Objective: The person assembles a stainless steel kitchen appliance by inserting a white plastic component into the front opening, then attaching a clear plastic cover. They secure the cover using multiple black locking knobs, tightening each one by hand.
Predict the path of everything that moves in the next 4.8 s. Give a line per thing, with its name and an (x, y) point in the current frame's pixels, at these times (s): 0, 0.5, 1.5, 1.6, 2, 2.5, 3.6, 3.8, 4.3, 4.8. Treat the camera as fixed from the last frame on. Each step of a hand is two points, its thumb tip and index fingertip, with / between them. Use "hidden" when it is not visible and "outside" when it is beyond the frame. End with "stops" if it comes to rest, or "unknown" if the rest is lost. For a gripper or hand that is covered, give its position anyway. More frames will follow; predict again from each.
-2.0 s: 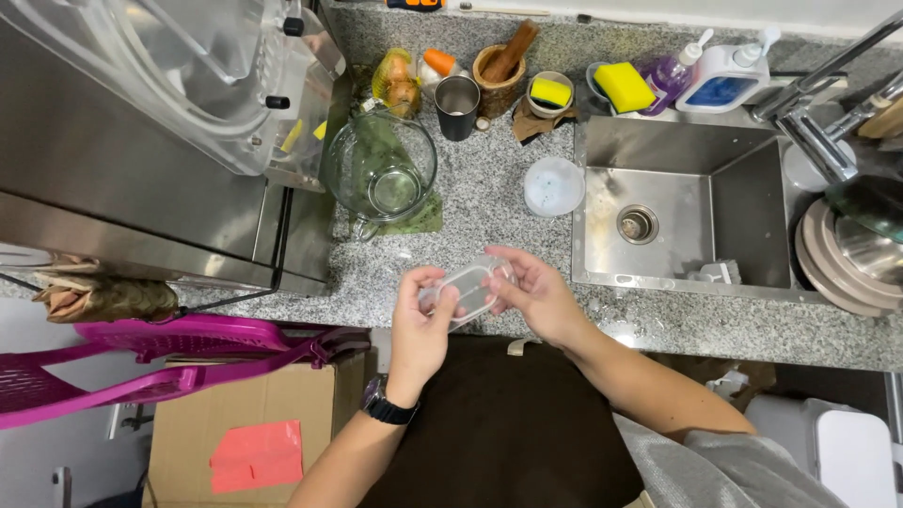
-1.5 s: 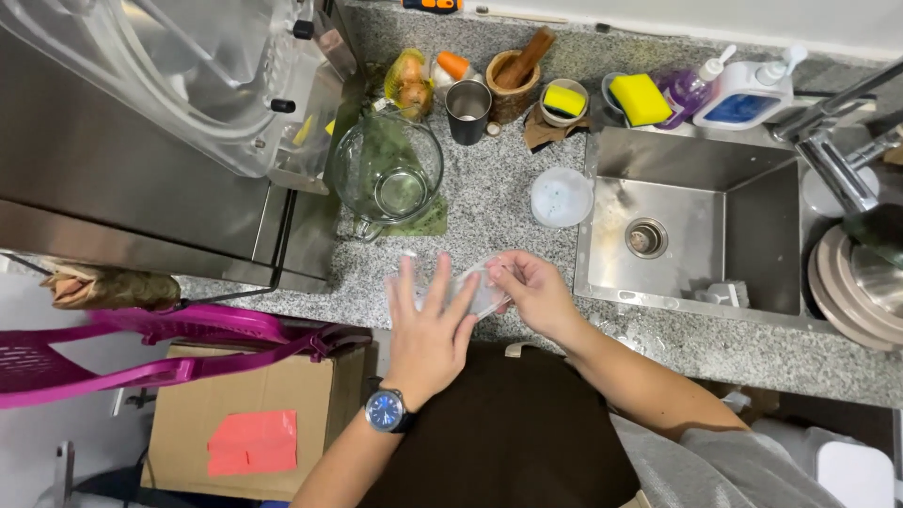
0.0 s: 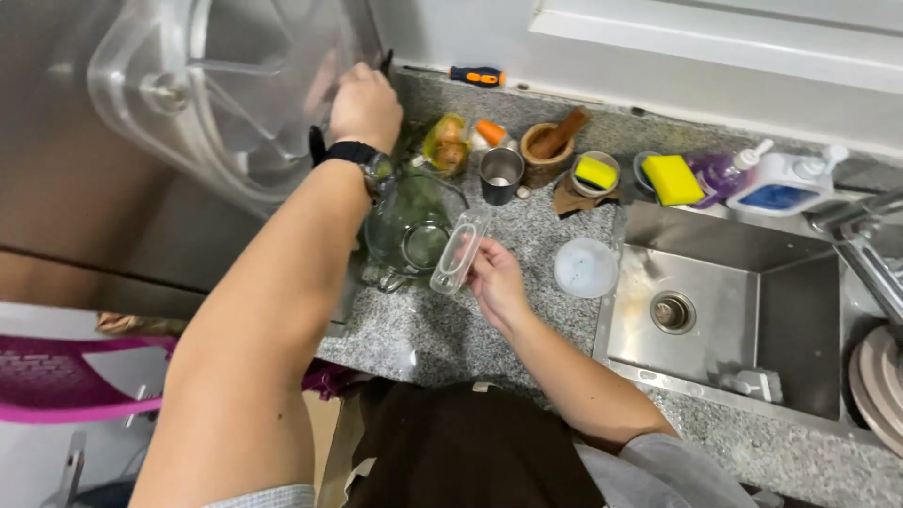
small clear oval plastic plate: (454, 257) (458, 257) (429, 243) (422, 232) (413, 205) (410, 216) (397, 178) (388, 151) (379, 150) (381, 137)
small black thumb screw: (356, 78) (363, 79) (355, 106) stops
left hand: (380, 104)/(369, 92) (368, 109)/(364, 122) (349, 176)/(345, 181) (348, 179)/(342, 184) (351, 174)/(339, 178) (341, 166)/(335, 177) (345, 160)/(339, 171) (354, 184)/(351, 177) (347, 174)/(345, 178) (360, 176)/(360, 157)
right hand: (464, 249)/(463, 243) (463, 257)/(462, 248) (439, 236)/(436, 231) (435, 225)/(431, 220) (422, 200)/(420, 194) (418, 210)/(415, 205) (406, 173)/(403, 168) (394, 158)/(392, 155) (386, 162)/(382, 154) (384, 151)/(381, 147)

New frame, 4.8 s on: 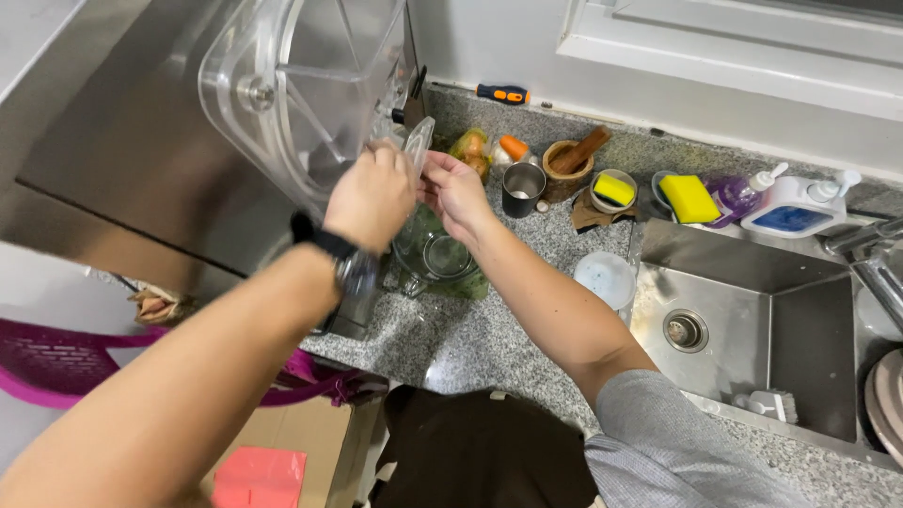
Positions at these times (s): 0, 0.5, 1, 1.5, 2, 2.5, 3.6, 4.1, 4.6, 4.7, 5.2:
small clear oval plastic plate: (418, 148) (395, 143) (389, 146) (384, 149) (384, 146) (382, 147) stops
left hand: (402, 183)/(402, 165) (414, 290)/(422, 252) (426, 260)/(408, 217) (422, 248)/(401, 205) (410, 223)/(400, 184) (413, 205)/(400, 191) (412, 375)/(408, 373) unknown
right hand: (420, 161)/(417, 157) (403, 138)/(405, 138) (401, 144)/(402, 143) (387, 136)/(388, 140) (396, 111)/(401, 122) (406, 103)/(393, 137) (386, 173)/(381, 173) (431, 202)/(427, 187) (477, 222)/(470, 206) (451, 267)/(464, 215) (386, 257)/(382, 234)

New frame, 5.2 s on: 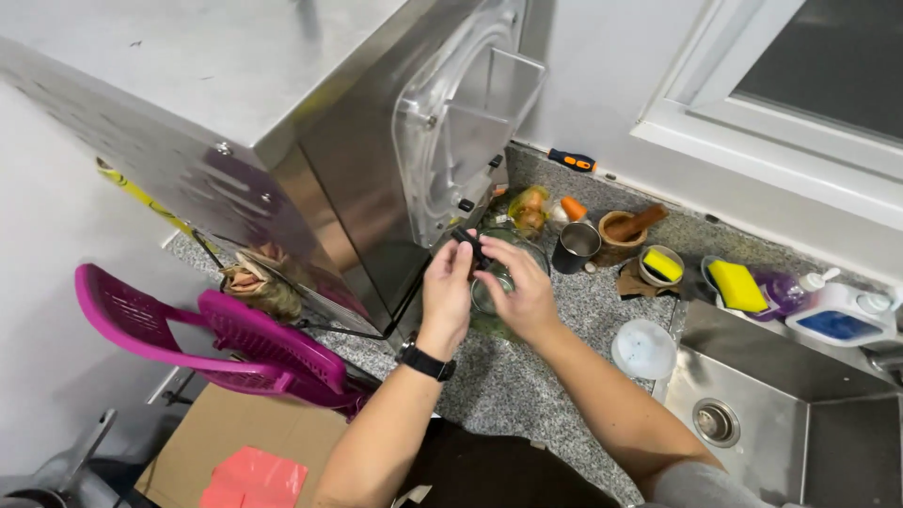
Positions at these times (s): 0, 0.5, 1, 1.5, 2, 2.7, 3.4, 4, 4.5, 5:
left hand: (465, 240)/(472, 233) (453, 229)/(461, 229) (448, 233)/(455, 215) (450, 252)/(440, 233) (448, 246)/(454, 227) (454, 227)/(463, 222) (451, 229)/(462, 225) (446, 231)/(455, 211) (446, 230)/(458, 213) (496, 268)/(526, 266)
right hand: (475, 271)/(479, 249) (471, 248)/(469, 231) (472, 240)/(471, 242) (465, 257)/(473, 223) (463, 260)/(476, 235) (468, 255)/(480, 213) (471, 249)/(477, 239) (488, 219)/(483, 274) (463, 254)/(474, 218) outside

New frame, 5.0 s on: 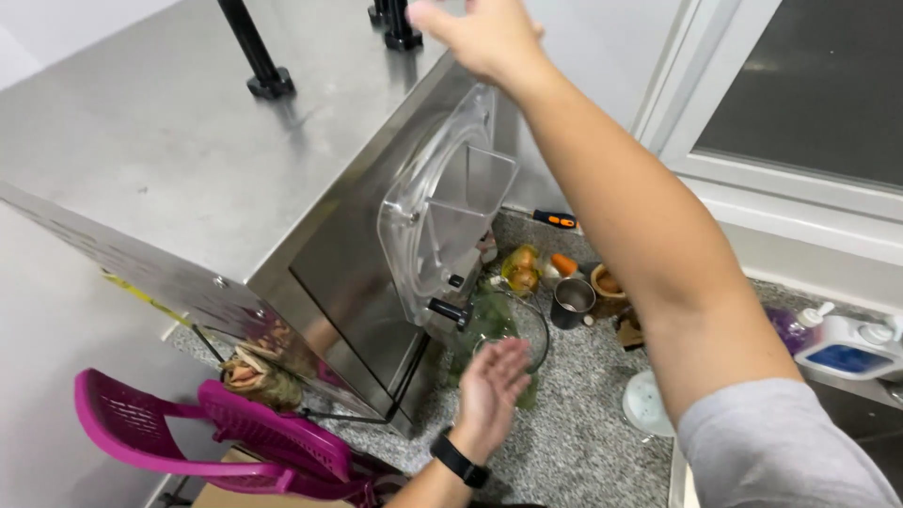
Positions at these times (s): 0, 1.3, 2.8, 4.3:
long black locking knob: (399, 23) (504, 216) (511, 216) (502, 219)
left hand: (488, 346)/(518, 340) (489, 228)/(501, 219) (491, 217)/(500, 204) (478, 220)/(493, 211)
right hand: (410, 14)/outside (496, 225)/(493, 210) (503, 237)/(507, 211) (510, 211)/(505, 257)

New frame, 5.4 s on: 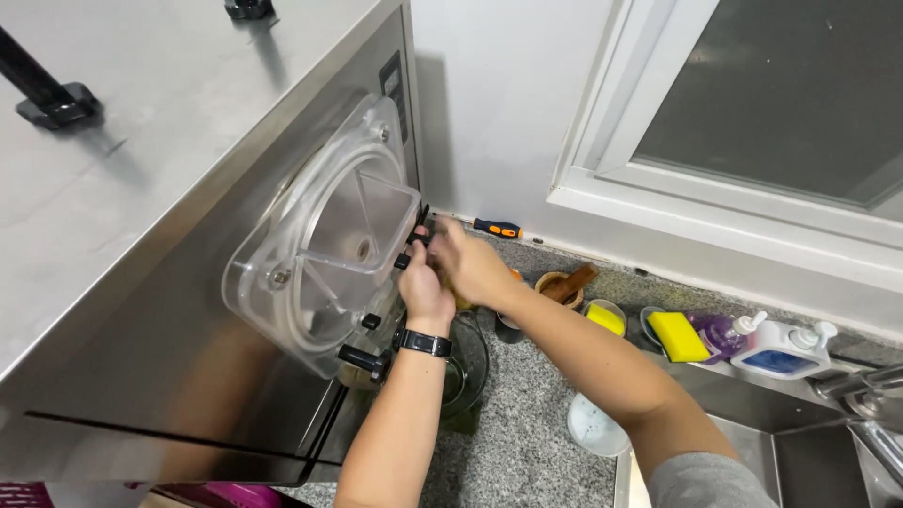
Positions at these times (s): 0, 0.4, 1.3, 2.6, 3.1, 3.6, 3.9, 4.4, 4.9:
long black locking knob: (365, 361) (365, 361) (364, 359) (363, 367) (330, 415) (330, 415) hidden hidden hidden
long black locking knob: (422, 238) (426, 240) (405, 274) (405, 274) (405, 274) (405, 274) (405, 274) hidden hidden
long black locking knob: (45, 92) (45, 92) (45, 92) (45, 92) (45, 92) (197, 243) (302, 347) (312, 298) (316, 297)
left hand: (410, 239)/(423, 231) (451, 293)/(428, 278) (354, 367)/(367, 339) unknown
right hand: (430, 246)/(429, 234) (422, 257)/(433, 224) (365, 372)/(369, 359) (383, 334)/(360, 369) (413, 355)/(402, 319) (382, 411)/(381, 367) (337, 386)/(355, 350) (331, 337)/(323, 320) (320, 332)/(356, 297)

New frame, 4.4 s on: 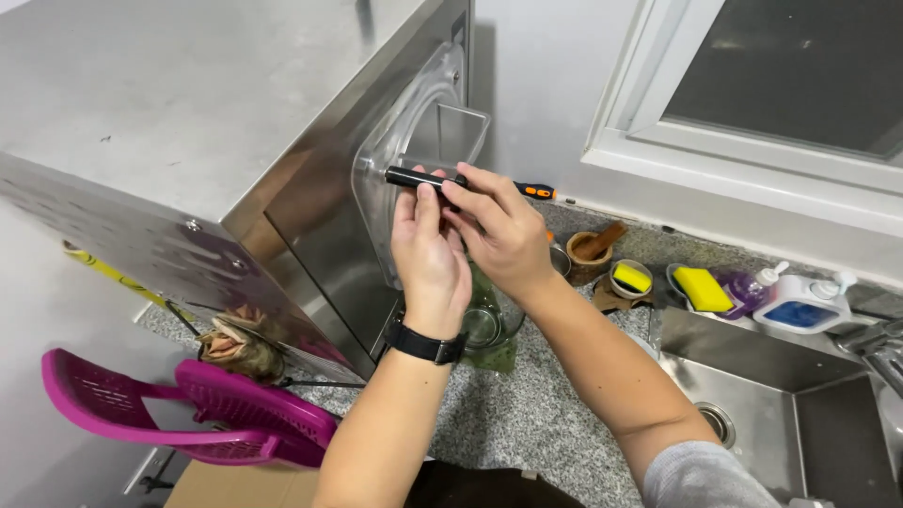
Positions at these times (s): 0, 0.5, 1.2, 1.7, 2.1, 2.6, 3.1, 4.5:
left hand: (424, 186)/(421, 172) (408, 184)/(417, 165) (395, 178)/(410, 161) (398, 172)/(416, 165) (400, 176)/(417, 164) (406, 174)/(420, 163) (402, 173)/(417, 164) (394, 176)/(412, 157)
right hand: (444, 205)/(443, 185) (438, 198)/(462, 176) (441, 192)/(456, 213) (435, 189)/(454, 201) (428, 187)/(454, 196) (425, 187)/(457, 216) (456, 149)/(449, 223) (454, 159)/(450, 235)

